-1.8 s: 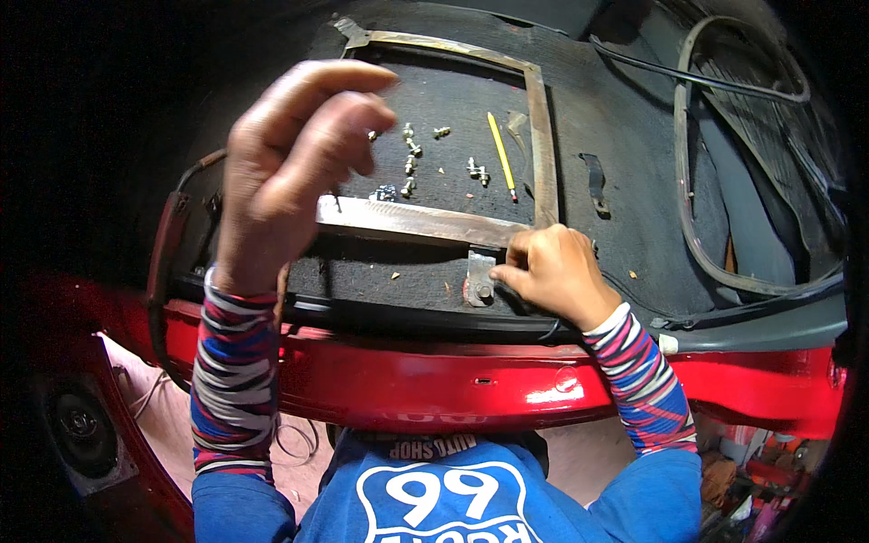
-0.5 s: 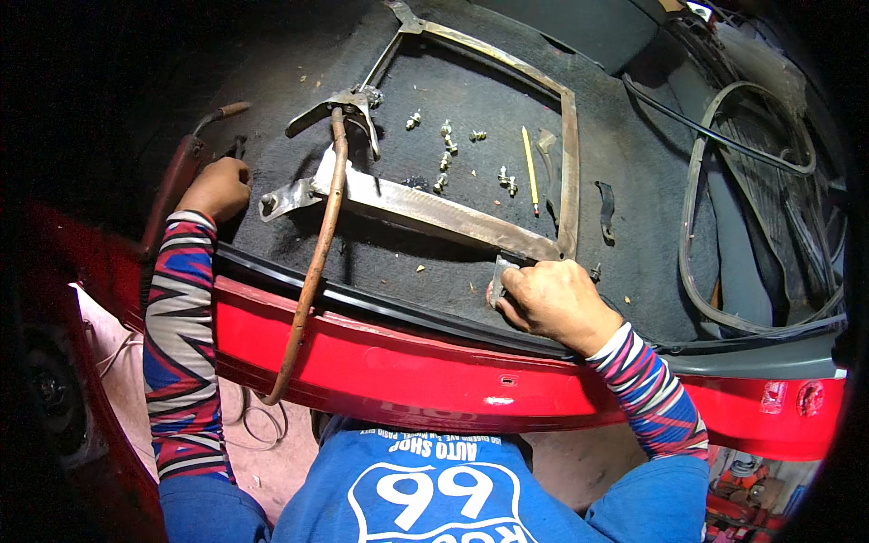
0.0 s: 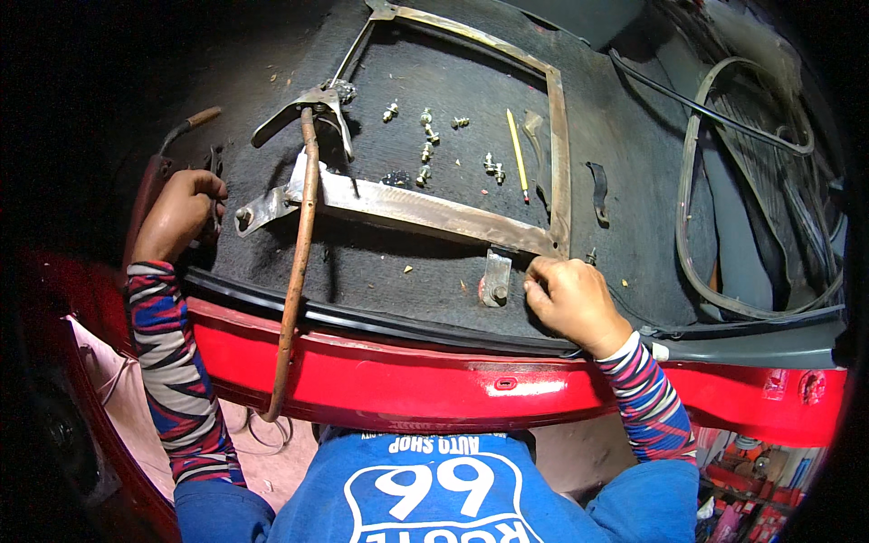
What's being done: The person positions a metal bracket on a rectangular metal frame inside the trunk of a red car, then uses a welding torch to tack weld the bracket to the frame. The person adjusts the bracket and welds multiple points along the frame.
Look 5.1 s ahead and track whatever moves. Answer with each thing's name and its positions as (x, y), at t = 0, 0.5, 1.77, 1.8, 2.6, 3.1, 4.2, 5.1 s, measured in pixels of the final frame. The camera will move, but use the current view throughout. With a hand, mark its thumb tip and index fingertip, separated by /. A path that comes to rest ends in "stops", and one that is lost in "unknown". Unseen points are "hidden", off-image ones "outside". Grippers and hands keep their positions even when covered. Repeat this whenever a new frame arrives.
steel combination wrench: (215, 190) (199, 169) (477, 178) (471, 169) (603, 247) (555, 260) (537, 283) hidden
left hand: (207, 202)/(224, 196) (235, 174)/(253, 154) (486, 250)/(483, 242) (494, 246)/(490, 238) (494, 214)/(471, 206) (450, 295)/(415, 307) (469, 290)/(445, 293) (528, 284)/(511, 262)
right hand: (526, 284)/(540, 282) (508, 298)/(519, 297) (511, 228)/(504, 211) (515, 224)/(507, 207) (611, 258)/(606, 248) (519, 283)/(524, 272) (529, 281)/(535, 276) (541, 273)/(544, 267)

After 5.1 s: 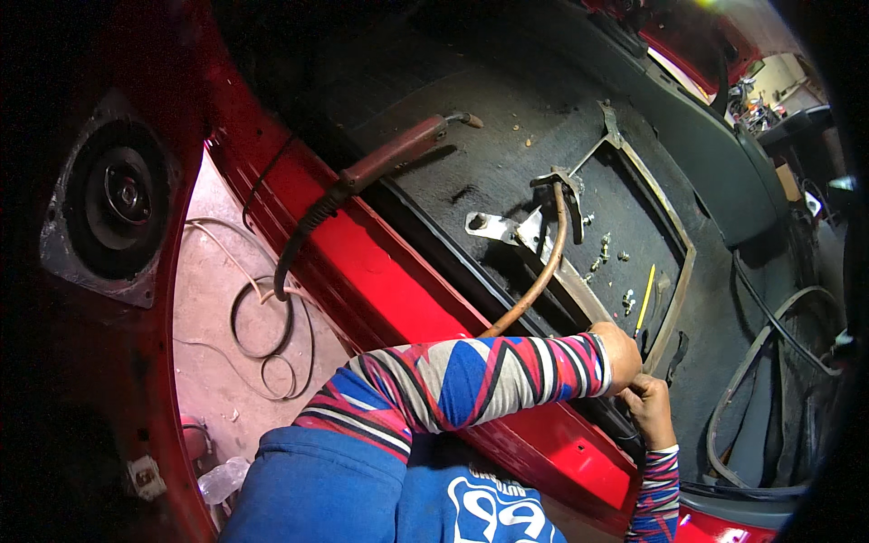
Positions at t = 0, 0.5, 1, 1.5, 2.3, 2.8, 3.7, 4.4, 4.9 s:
steel combination wrench: hidden hidden hidden hidden (631, 375) (618, 396) (618, 393) (613, 417) (673, 384)
left hand: (612, 392)/(607, 372) (618, 385)/(622, 376) (607, 387)/(613, 376) (609, 396)/(615, 379) (597, 380)/(593, 371) (597, 378)/(593, 369) (595, 378)/(590, 366) (599, 383)/(592, 375) (507, 279)/(485, 262)
right hand: (617, 392)/(621, 389) (629, 388)/(628, 379) (624, 387)/(625, 383) (614, 402)/(618, 415) (622, 381)/(642, 375) (619, 394)/(619, 402) (628, 392)/(638, 392) (616, 416)/(613, 428) (642, 399)/(653, 417)

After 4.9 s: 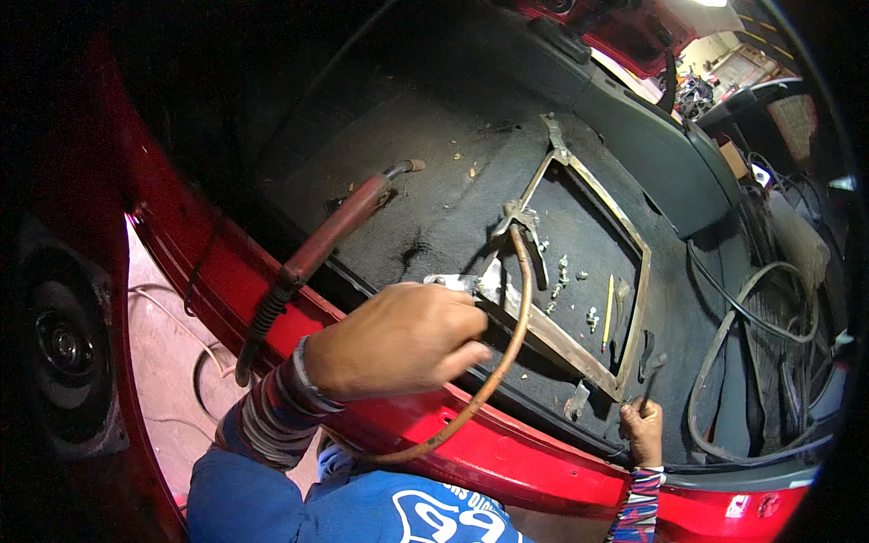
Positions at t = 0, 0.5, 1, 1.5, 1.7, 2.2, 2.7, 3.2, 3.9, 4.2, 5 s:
steel combination wrench: (648, 388) (592, 380) (639, 328) (657, 335) (649, 334) (649, 332) (640, 331) (652, 325) (677, 322) (653, 344) (610, 389)
left hand: (481, 355)/(455, 340) (450, 356)/(430, 344) (461, 250)/(431, 212) (466, 254)/(436, 217) (460, 268)/(431, 210) (454, 271)/(445, 218) (458, 270)/(441, 212) (460, 264)/(452, 214) (456, 228)/(444, 209) (449, 207)/(438, 199) (561, 386)/(566, 329)
right hand: (621, 408)/(634, 421) (595, 399)/(605, 400) (628, 339)/(620, 348) (636, 344)/(626, 355) (630, 344)/(623, 355) (631, 342)/(624, 354) (620, 344)/(619, 354) (633, 339)/(631, 347) (671, 328)/(660, 341) (659, 350)/(645, 359) (620, 393)/(618, 389)

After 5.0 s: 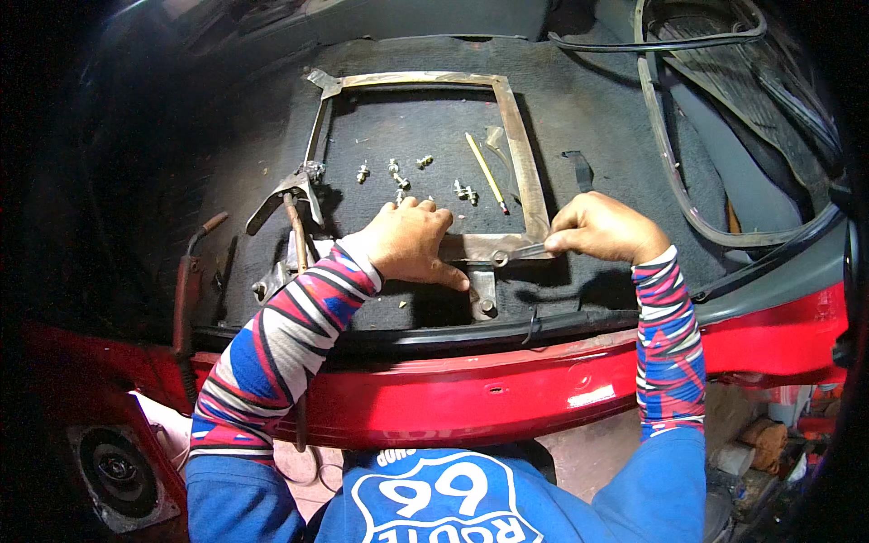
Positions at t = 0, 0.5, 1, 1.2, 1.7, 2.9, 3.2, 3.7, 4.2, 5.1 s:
steel combination wrench: (538, 250) (524, 279) (515, 281) (509, 280) (539, 314) (546, 318) (553, 302) (556, 279) (547, 273) (562, 309)
hex-head mounting bolt: (486, 305) (486, 305) (488, 307) (489, 307) (491, 310) (497, 312) (506, 307) (510, 307) (504, 299) (511, 309)
left hand: (462, 287)/(438, 225) (457, 287)/(445, 238) (472, 290)/(453, 253) (473, 289)/(453, 256) (475, 287)/(451, 254) (477, 289)/(461, 262) (485, 289)/(470, 260) (492, 285)/(476, 248) stops
right hand: (549, 248)/(554, 242) (536, 273)/(544, 263) (526, 274)/(534, 254) (515, 265)/(526, 248) (544, 309)/(565, 329) (550, 314)/(566, 328) (563, 303)/(576, 309) (564, 273)/(575, 268) (550, 268)/(564, 259) (549, 304)/(562, 308)

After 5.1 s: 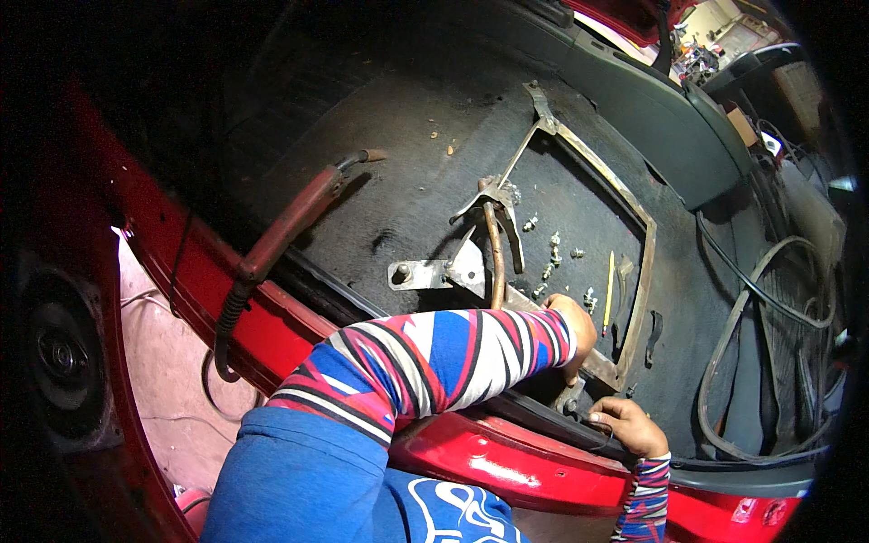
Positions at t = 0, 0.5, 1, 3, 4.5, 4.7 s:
right hand: (590, 417)/(592, 423) (567, 407)/(579, 411) (571, 406)/(580, 406) (567, 405)/(583, 403) (567, 407)/(568, 421) (568, 408)/(570, 418)

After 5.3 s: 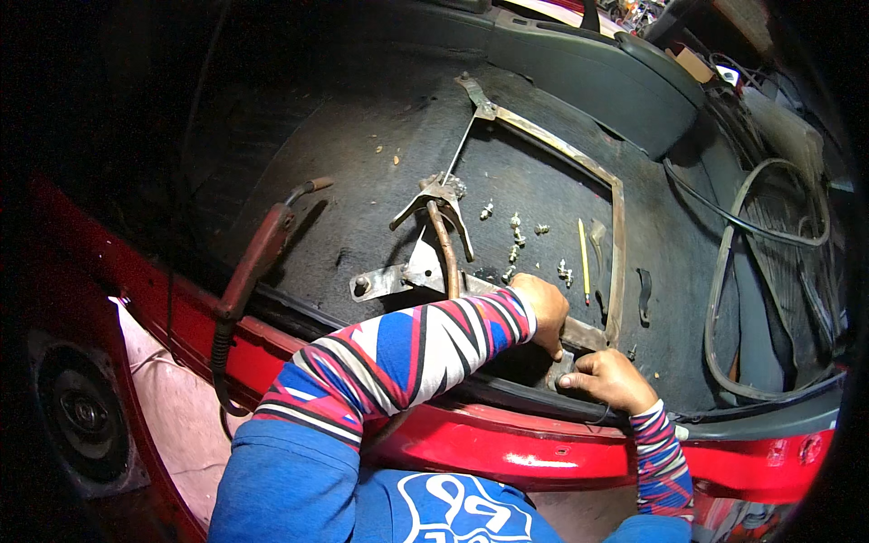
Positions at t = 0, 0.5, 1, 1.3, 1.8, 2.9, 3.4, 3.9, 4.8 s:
steel combination wrench: hidden hidden (620, 334) (627, 328) (642, 327) (627, 274) (493, 143) (500, 152) (495, 140)
left hand: (554, 358)/(541, 324) (578, 344)/(559, 294) (357, 113)/(345, 126) (292, 161)/(280, 165) (278, 194)/(266, 191) (282, 203)/(269, 198) (267, 195)/(261, 196) (278, 199)/(277, 190) (284, 200)/(287, 176)
right hand: (561, 382)/(582, 384) (574, 376)/(585, 390) (621, 328)/(615, 349) (628, 321)/(628, 340) (643, 324)/(643, 345) (614, 278)/(630, 292) (476, 107)/(475, 109) stops

